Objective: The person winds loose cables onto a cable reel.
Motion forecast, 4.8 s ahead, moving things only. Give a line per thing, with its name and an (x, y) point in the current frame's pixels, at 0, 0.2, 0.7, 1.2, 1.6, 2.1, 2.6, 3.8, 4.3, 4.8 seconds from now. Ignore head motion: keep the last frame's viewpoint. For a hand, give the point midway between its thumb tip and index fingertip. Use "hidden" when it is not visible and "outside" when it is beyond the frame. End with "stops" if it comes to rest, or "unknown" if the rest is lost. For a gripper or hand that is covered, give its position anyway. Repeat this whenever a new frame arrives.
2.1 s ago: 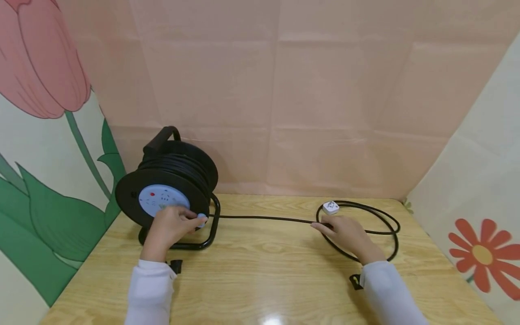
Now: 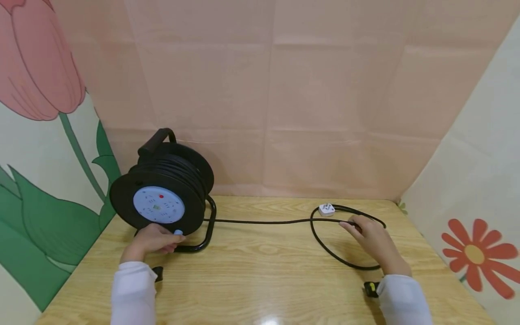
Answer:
black power cable with white plug: (317, 219) (317, 220) (317, 220) (316, 220) (315, 221) (315, 222) (313, 222) (312, 221) (310, 219) (307, 215)
left hand: (192, 243) (188, 243) (173, 242) (165, 237) (161, 235) (146, 226) (136, 214) (127, 202) (127, 195) (129, 190)
right hand: (357, 228) (357, 228) (356, 229) (354, 229) (353, 229) (353, 230) (352, 230) (339, 229) (332, 224) (322, 220)

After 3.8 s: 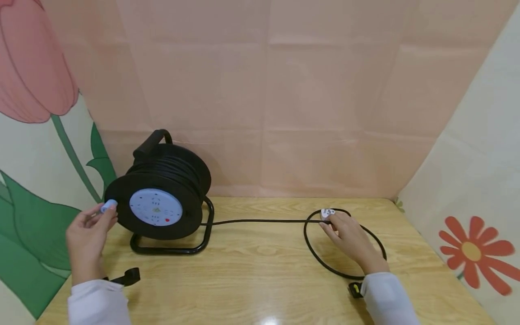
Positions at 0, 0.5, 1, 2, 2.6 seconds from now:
black power cable with white plug: (310, 221) (308, 219) (306, 215) (289, 209) (279, 203)
left hand: (123, 204) (123, 198) (125, 192) (148, 182) (160, 181)
right hand: (338, 229) (331, 224) (320, 220) (298, 213) (287, 207)

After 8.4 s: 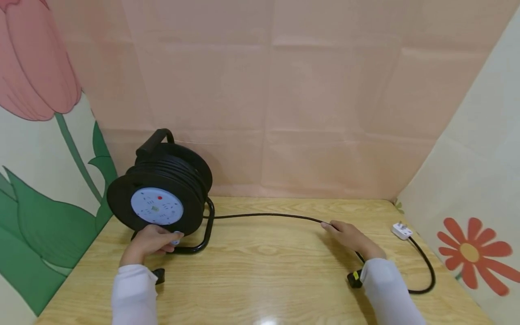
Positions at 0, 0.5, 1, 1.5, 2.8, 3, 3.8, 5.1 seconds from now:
black power cable with white plug: (325, 223) (323, 224) (322, 222) (324, 222) (318, 223) (318, 223) (316, 223) (303, 222)
left hand: (192, 240) (187, 241) (176, 239) (166, 237) (141, 223) (138, 221) (137, 221) (128, 200)
right hand: (341, 230) (339, 232) (341, 230) (338, 229) (333, 229) (331, 228) (330, 228) (317, 227)

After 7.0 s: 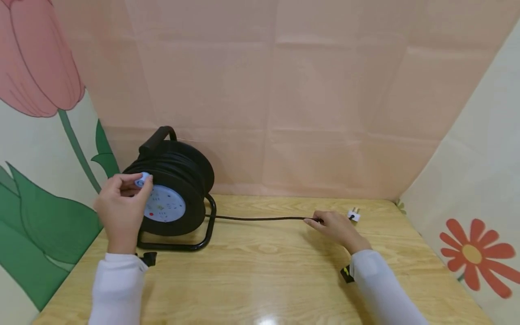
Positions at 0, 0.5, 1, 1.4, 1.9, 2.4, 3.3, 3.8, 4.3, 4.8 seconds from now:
black power cable with white plug: (284, 218) (284, 210) (283, 208) (278, 208) (273, 214) (268, 220) (263, 225) (259, 223) (254, 221) (248, 221)
left hand: (158, 178) (170, 179) (183, 185) (194, 189) (205, 200) (210, 207) (209, 228) (205, 233) (198, 237) (185, 240)
right hand: (323, 225) (323, 219) (325, 216) (329, 217) (328, 224) (327, 231) (317, 229) (309, 227) (300, 227) (288, 226)

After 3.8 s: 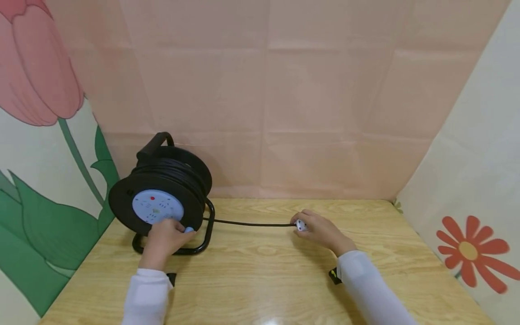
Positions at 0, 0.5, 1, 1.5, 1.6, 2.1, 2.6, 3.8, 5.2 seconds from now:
black power cable with white plug: (257, 225) (252, 223) (246, 223) (241, 224) (238, 224) (234, 226) (229, 228) (225, 227) (209, 214)
left hand: (203, 236) (196, 240) (184, 243) (169, 242) (166, 241) (156, 235) (148, 230) (136, 219) (126, 201)
right hand: (306, 228) (298, 228) (286, 228) (272, 229) (270, 229) (262, 229) (255, 230) (266, 229) (326, 224)

